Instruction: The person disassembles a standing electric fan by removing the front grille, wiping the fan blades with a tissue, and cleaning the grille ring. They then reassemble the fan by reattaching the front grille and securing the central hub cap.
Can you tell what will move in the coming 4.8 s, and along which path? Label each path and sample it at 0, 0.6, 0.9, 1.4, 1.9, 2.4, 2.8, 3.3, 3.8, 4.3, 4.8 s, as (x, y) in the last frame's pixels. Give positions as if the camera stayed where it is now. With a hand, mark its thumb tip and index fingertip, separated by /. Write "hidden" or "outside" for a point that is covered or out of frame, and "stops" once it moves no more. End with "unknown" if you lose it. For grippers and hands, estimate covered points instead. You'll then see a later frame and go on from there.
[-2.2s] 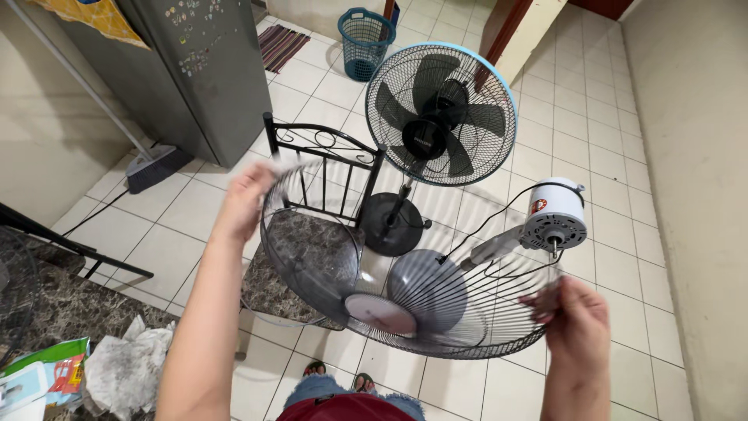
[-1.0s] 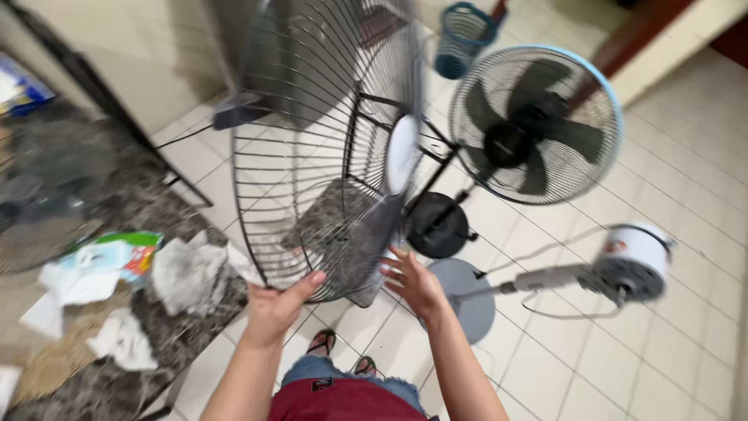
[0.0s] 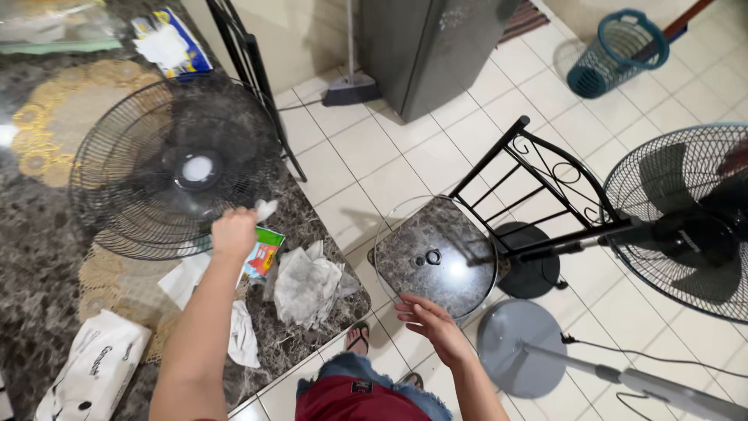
gray plastic grille ring: (435, 257) (435, 257) (435, 257) (435, 257) (435, 257) (435, 257) (435, 257) (435, 257) (435, 257) (445, 238) (432, 269)
small crumpled white tissue: (265, 210) (247, 188) (311, 254) (273, 286) (220, 353) (255, 320) hidden hidden hidden hidden (380, 339)
left hand: (248, 223)/(250, 220) (253, 201)/(240, 193) (310, 264)/(300, 249) (272, 292)/(272, 287) (245, 346)/(225, 334) (267, 328)/(251, 327) (423, 369)/(418, 363) (356, 284)/(352, 280) (364, 229)/(359, 217) (366, 304)/(349, 301) (385, 363)/(379, 346)
right hand: (417, 306)/(403, 296) (408, 285)/(395, 279) (398, 281)/(385, 277) (380, 291)/(368, 287) (435, 319)/(436, 316) (407, 286)/(409, 279) (421, 328)/(418, 297) (432, 330)/(428, 296) (438, 326)/(441, 314) (435, 318)/(438, 312) (473, 312)/(479, 307)

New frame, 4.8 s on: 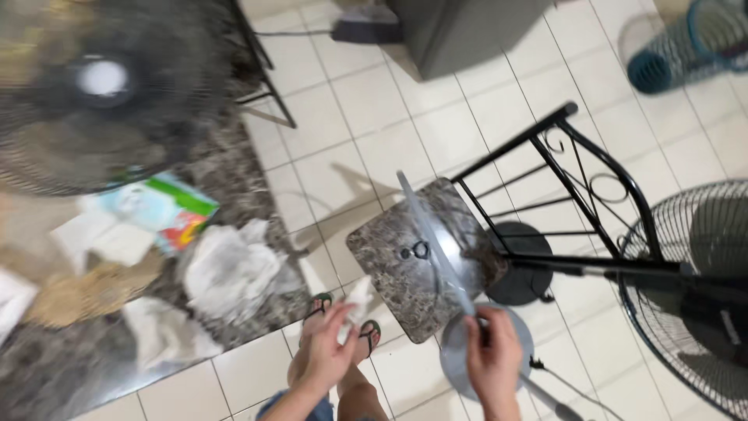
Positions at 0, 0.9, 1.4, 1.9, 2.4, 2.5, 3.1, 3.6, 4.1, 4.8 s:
gray plastic grille ring: (438, 251) (420, 310) (414, 307) (558, 336) (528, 374) (529, 375) (543, 343) (497, 357) (501, 353) (517, 349)
small crumpled white tissue: (355, 304) (177, 161) hidden hidden hidden hidden hidden hidden hidden hidden
white wet wipe sheet: (75, 239) (179, 176) (430, 295) (553, 417) outside outside (500, 411) (478, 387) (555, 388) (493, 386)
left hand: (352, 330)/(352, 310) (184, 176)/(167, 165) (383, 325)/(404, 305) (521, 382)/(518, 381) (534, 398)/(547, 376) (522, 390)/(541, 378) (489, 373)/(490, 367) (477, 337)/(481, 344) (496, 307)/(522, 298) (488, 336)/(485, 342)
right hand: (468, 319)/(476, 316) (451, 335)/(454, 334) (452, 346)/(458, 337) outside/(539, 420) outside/(550, 406) outside/(544, 410) outside outside outside outside

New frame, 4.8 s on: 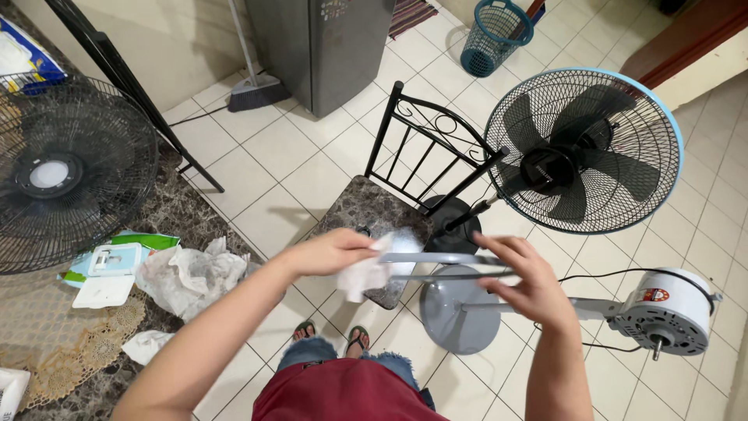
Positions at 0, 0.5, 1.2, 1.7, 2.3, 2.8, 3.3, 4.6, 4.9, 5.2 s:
gray plastic grille ring: (415, 265) (407, 258) (429, 276) (408, 278) (413, 268) (411, 265) (438, 284) (426, 224) (424, 234) (392, 247)
white wet wipe sheet: (366, 269) (365, 234) (360, 267) (434, 304) (418, 272) (413, 261) (319, 259) (333, 210) (163, 225) hidden
left hand: (374, 258)/(379, 265) (367, 228)/(376, 228) (366, 256)/(368, 265) (449, 286)/(432, 290) (416, 260)/(412, 266) (404, 263)/(406, 257) (323, 247)/(340, 243) (326, 215)/(338, 214) (164, 242)/(157, 251) (197, 259)/(180, 227)
right hand: (476, 285)/(478, 239) (431, 265)/(435, 248) (512, 289)/(517, 274) (443, 291)/(445, 251) (431, 288)/(425, 237) (422, 267)/(430, 257) (583, 247)/(576, 241) (484, 224)/(503, 224) (443, 253)/(472, 241) (334, 307)/(359, 288)

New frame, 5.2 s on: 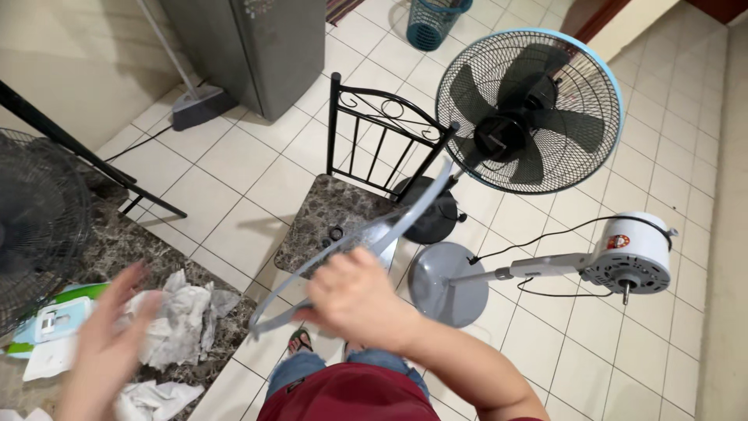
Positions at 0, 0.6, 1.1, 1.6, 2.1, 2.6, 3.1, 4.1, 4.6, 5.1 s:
gray plastic grille ring: (354, 249) (341, 276) (326, 288) (374, 289) (373, 287) (373, 287) (373, 293) (350, 283) (353, 283) (343, 288)
left hand: (157, 298)/(134, 267) (352, 237)/(363, 208) (259, 276)/(276, 247) (282, 312)/(302, 275) (286, 311)/(305, 275) (284, 310)/(302, 273) (288, 306)/(304, 271) (386, 302)/(398, 276) (402, 292)/(412, 270) (405, 240)/(408, 228)
right hand: (304, 322)/(326, 298) (399, 277)/(419, 263) (450, 233)/(446, 223) (469, 261)/(466, 242) (462, 262)/(462, 245) (461, 263)/(460, 245) (453, 269)/(450, 246) (438, 282)/(428, 278) (431, 280)/(419, 276) (428, 238)/(413, 236)

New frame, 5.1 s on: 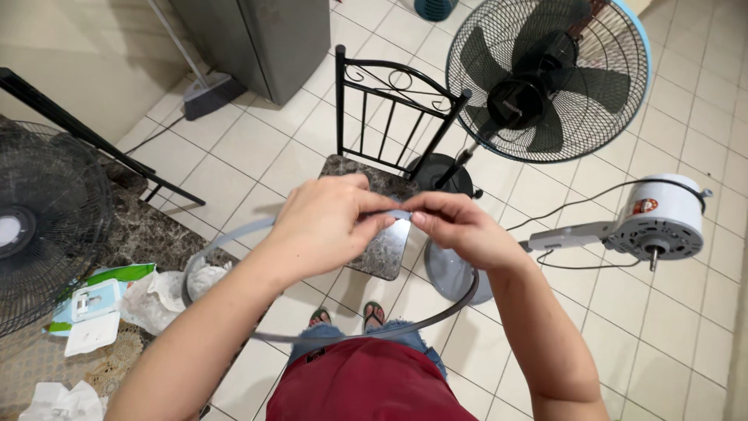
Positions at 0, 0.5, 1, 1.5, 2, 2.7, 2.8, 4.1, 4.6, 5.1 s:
gray plastic grille ring: (332, 275) (338, 235) (348, 228) (344, 228) (343, 229) (342, 227) (344, 227) (283, 155) (267, 116) (247, 122)
left hand: (389, 222)/(393, 210) (401, 211)/(405, 196) (401, 217)/(402, 200) (399, 215)/(402, 197) (400, 211)/(403, 197) (396, 210)/(402, 194) (396, 212)/(401, 195) (337, 200)/(328, 181) (346, 234)/(349, 231) (326, 233)/(332, 218)
right hand: (416, 220)/(402, 219) (426, 209)/(409, 206) (426, 214)/(411, 212) (424, 207)/(411, 207) (422, 205)/(408, 205) (412, 199)/(404, 206) (410, 200)/(403, 207) (357, 221)/(359, 220) (345, 238)/(334, 219) (338, 248)/(322, 241)

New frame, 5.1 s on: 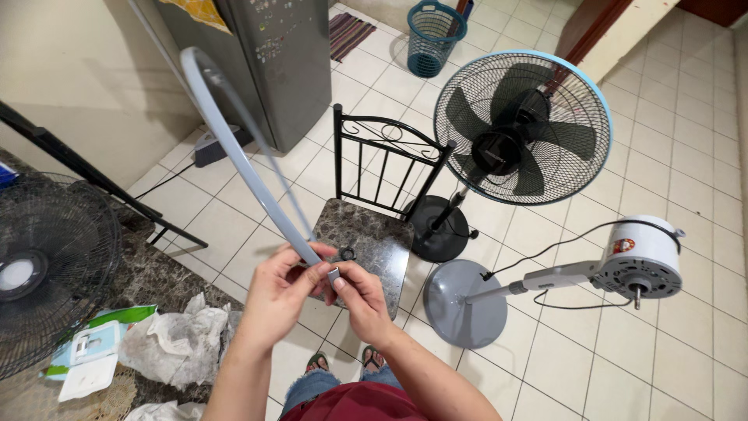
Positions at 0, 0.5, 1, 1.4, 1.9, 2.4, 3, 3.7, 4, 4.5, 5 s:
gray plastic grille ring: (257, 164) (289, 191) (266, 204) (292, 202) (300, 194) (309, 193) (307, 201) (358, 262) (369, 272) (365, 269) (363, 262)
left hand: (326, 266)/(332, 252) (279, 258)/(275, 230) (292, 261)/(292, 247) (307, 265)/(308, 253) (320, 265)/(319, 253) (324, 264)/(324, 255) (336, 307)/(335, 292) (378, 344)/(377, 332) (392, 346)/(393, 335) (357, 344)/(361, 337) (354, 339)/(355, 330)
right hand: (338, 281)/(323, 274) (315, 293)/(300, 281) (314, 292)/(301, 278) (321, 289)/(308, 275) (330, 287)/(318, 271) (334, 288)/(321, 273) (338, 312)/(338, 300) (383, 326)/(375, 324) (404, 331)/(393, 335) (392, 340)/(383, 344) (392, 343)/(385, 342)

